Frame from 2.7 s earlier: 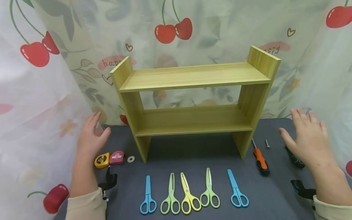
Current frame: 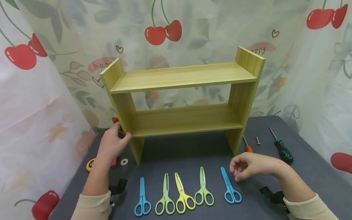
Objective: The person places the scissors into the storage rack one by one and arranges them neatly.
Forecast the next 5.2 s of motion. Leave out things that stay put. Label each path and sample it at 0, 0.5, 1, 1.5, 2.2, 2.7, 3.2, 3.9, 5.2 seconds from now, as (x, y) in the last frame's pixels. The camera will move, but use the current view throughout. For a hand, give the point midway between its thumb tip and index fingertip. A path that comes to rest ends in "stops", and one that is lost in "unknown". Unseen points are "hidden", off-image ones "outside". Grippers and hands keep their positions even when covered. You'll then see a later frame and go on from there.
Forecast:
blue scissors: (229, 187) (229, 187) (229, 187) (230, 186) (240, 175) (253, 162) (262, 148) (266, 115) (201, 64)
right hand: (233, 173) (232, 183) (234, 189) (238, 187) (248, 176) (260, 166) (268, 154) (272, 124) (210, 72)

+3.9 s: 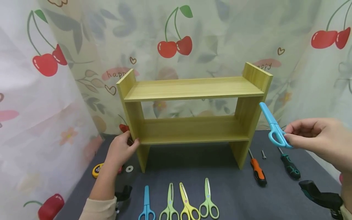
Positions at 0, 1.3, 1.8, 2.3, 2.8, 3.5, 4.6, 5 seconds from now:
blue scissors: (274, 127) (214, 77) (179, 67) (151, 69) (143, 86) (137, 91) stops
right hand: (279, 136) (220, 84) (187, 74) (161, 77) (151, 89) (147, 91) (160, 103) (176, 123)

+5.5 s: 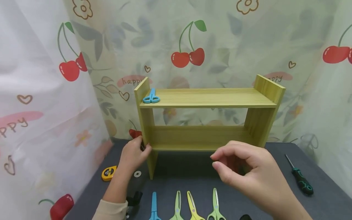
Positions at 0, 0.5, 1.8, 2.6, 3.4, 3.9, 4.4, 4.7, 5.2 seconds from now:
light green scissors: (216, 209) (216, 209) (216, 209) (216, 209) (216, 209) (216, 209) (217, 207) (218, 205) (226, 199)
right hand: (213, 162) (229, 188) (225, 186) (222, 201) (221, 210) (222, 214) (226, 210) (227, 206) (233, 199)

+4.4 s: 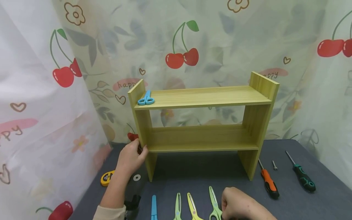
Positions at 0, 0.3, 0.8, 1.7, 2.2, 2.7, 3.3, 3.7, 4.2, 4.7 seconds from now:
light green scissors: (216, 208) (217, 206) (225, 199) (240, 189) (248, 185) (260, 175) (267, 168) (265, 163) (263, 148) (259, 133)
right hand: (226, 211) (227, 206) (232, 200) (250, 192) (259, 192) (269, 185) (274, 177) (274, 173) (272, 159) (267, 144)

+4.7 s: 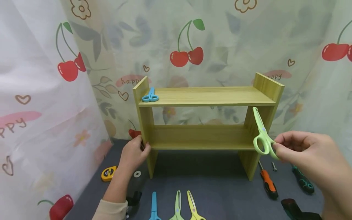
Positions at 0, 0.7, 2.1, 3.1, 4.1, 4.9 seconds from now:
light green scissors: (263, 134) (249, 108) (189, 71) (167, 86) (166, 95) (166, 95)
right hand: (270, 145) (255, 119) (199, 81) (177, 92) (177, 97) (183, 93)

